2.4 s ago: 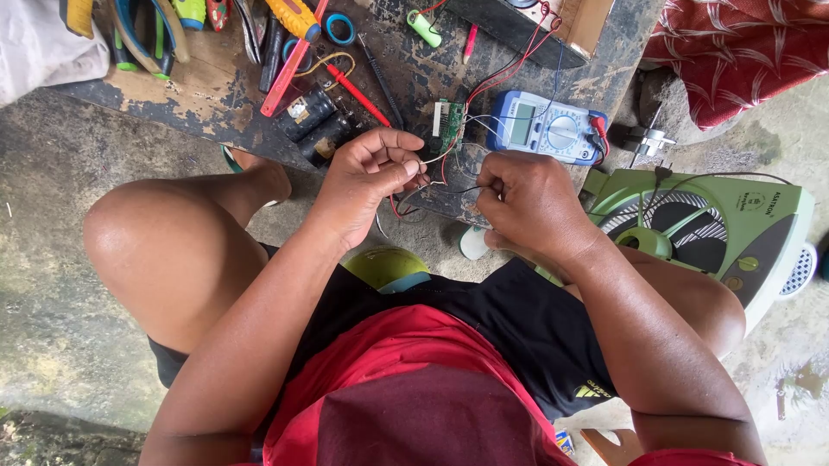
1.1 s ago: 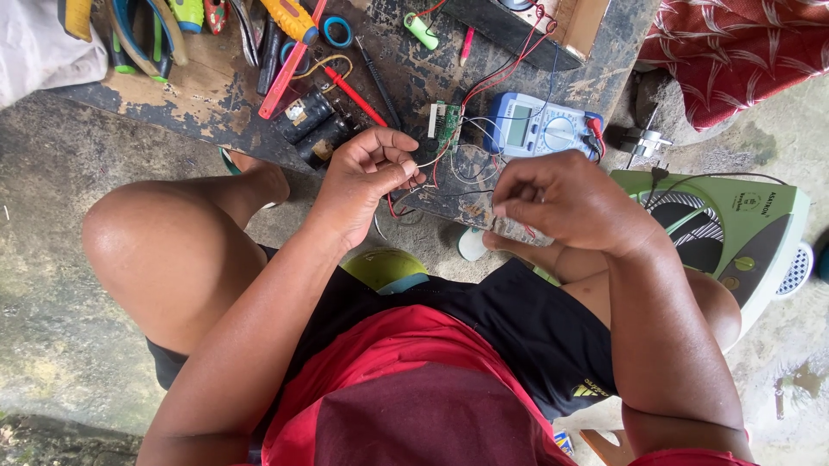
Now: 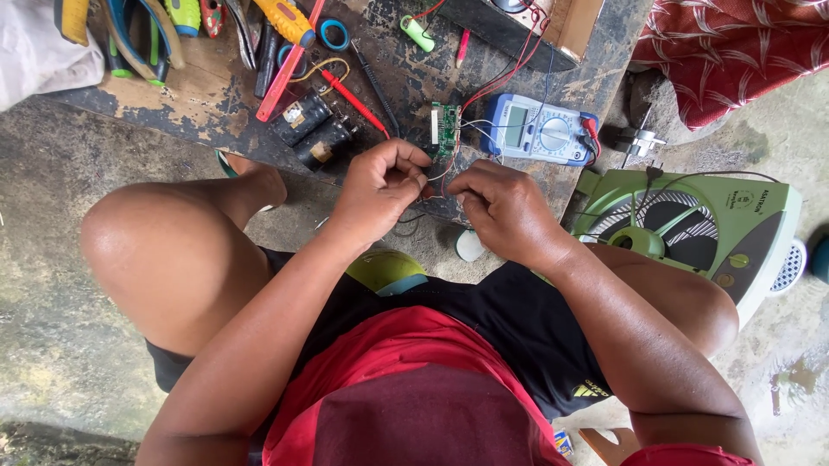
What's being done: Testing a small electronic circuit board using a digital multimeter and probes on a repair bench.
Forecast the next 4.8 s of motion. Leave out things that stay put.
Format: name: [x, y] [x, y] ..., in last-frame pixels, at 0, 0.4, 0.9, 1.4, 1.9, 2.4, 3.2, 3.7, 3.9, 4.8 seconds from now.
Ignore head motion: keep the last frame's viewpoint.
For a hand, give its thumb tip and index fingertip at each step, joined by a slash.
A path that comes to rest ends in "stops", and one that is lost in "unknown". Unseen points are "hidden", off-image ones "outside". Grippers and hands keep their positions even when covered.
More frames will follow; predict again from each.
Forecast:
small green circuit board with wires: [446, 126] [446, 128] [445, 129] [448, 131] [445, 131] [444, 129] [451, 133] [448, 133] [451, 133] [454, 141]
left hand: [421, 179]/[428, 159] [422, 181]/[433, 163] [424, 178]/[433, 163] [426, 177]/[435, 160] [422, 179]/[432, 164] [420, 174]/[415, 125] [428, 182]/[434, 129] [433, 183]/[436, 128] [434, 184]/[438, 130] [432, 185]/[449, 136]
right hand: [466, 190]/[450, 192] [467, 202]/[455, 199] [474, 204]/[471, 199] [463, 193]/[463, 190] [453, 206]/[453, 195] [453, 196]/[458, 168] [453, 198]/[459, 148] [452, 200]/[455, 152] stops

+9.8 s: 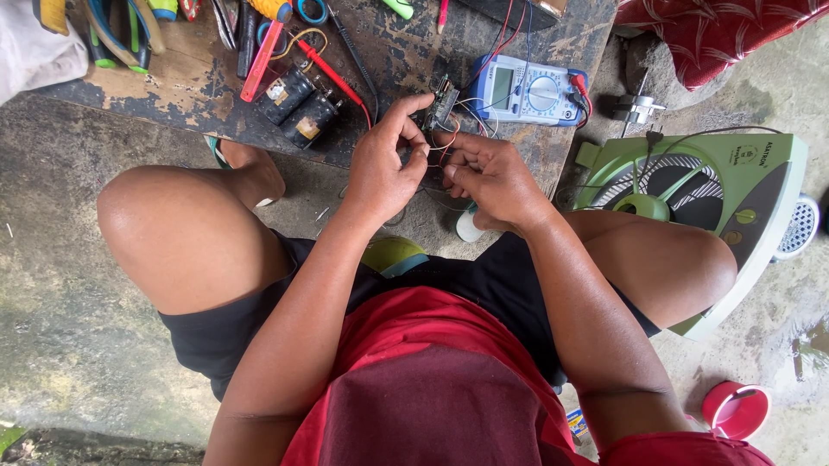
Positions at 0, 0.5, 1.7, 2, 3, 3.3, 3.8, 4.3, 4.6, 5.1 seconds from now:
small green circuit board with wires: [442, 105] [441, 105] [441, 105] [438, 103] [437, 104] [434, 100] [430, 101] [428, 96] stops
thin red and black wire: [438, 167] [437, 167] [437, 168] [441, 168] [437, 158] [435, 158] [437, 156] [419, 179] [424, 174] [431, 165]
left hand: [421, 153]/[432, 98] [421, 153]/[432, 98] [420, 151]/[430, 99] [421, 155]/[428, 95] [423, 165]/[432, 102] [422, 163]/[433, 115] [420, 159]/[427, 118] [415, 155]/[418, 122] [420, 158]/[422, 125] [425, 170]/[430, 130]
right hand: [449, 170]/[436, 137] [449, 171]/[434, 140] [454, 172]/[444, 151] [456, 170]/[448, 160] [445, 159]/[435, 149] [442, 153]/[436, 146] [449, 149]/[436, 142] [420, 184]/[425, 175] [420, 179]/[423, 180] [434, 174]/[429, 175]

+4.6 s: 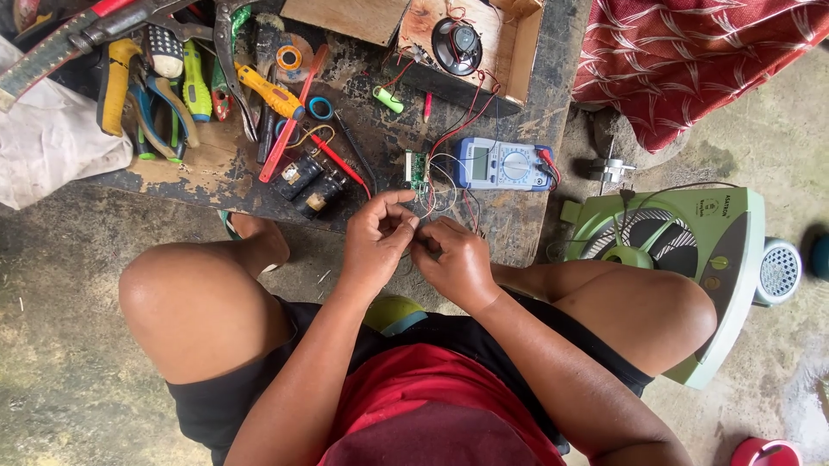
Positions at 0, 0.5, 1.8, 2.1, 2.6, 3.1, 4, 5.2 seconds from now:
left hand: [413, 222]/[413, 195] [418, 232]/[421, 199] [422, 228]/[425, 214] [425, 230]/[425, 209] [422, 231]/[423, 215] [419, 233]/[424, 216] [426, 240]/[425, 228] [425, 233]/[426, 201]
right hand: [414, 240]/[416, 241] [426, 235]/[422, 236] [428, 235]/[428, 233] [429, 238]/[430, 234] [430, 240]/[429, 237] [439, 219]/[432, 215] [438, 226]/[433, 222] [430, 232]/[429, 229]

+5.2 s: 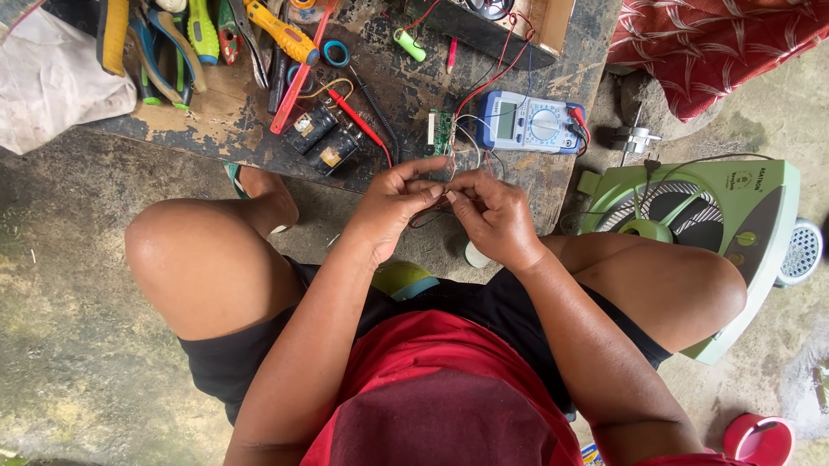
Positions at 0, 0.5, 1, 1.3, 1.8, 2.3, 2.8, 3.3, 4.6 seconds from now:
thin red and black wire: [440, 201] [441, 201] [453, 196] [454, 192] [452, 186] [448, 194] [447, 193] [447, 195] [453, 197]
left hand: [445, 193]/[447, 160] [442, 194]/[446, 155] [454, 205]/[462, 180] [447, 199]/[452, 187] [443, 188]/[447, 184] [439, 185]/[443, 181] stops

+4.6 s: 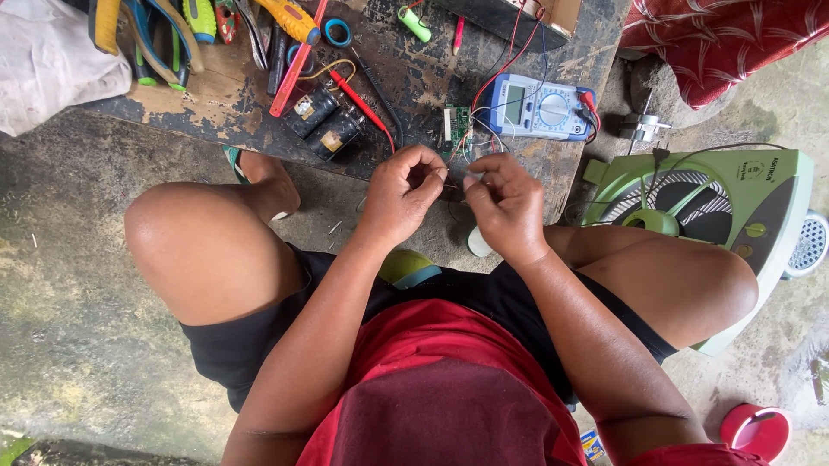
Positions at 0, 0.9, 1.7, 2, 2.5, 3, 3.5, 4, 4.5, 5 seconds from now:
thin red and black wire: [457, 185] [455, 190] [458, 185] [463, 184] [483, 185] [493, 205] [482, 200] [474, 201] stops
left hand: [440, 173]/[445, 173] [447, 178]/[447, 177] [447, 179]/[444, 180] [450, 180]/[444, 183] [451, 180]/[449, 183] [451, 179]/[449, 182] [456, 180]/[452, 183] [457, 176]/[455, 180] stops
right hand: [472, 180]/[467, 172] [465, 179]/[455, 147] [463, 180]/[447, 143] [469, 184]/[455, 158] [488, 178]/[496, 178] [492, 211]/[500, 206] [494, 206]/[492, 195] [480, 202]/[483, 204] stops

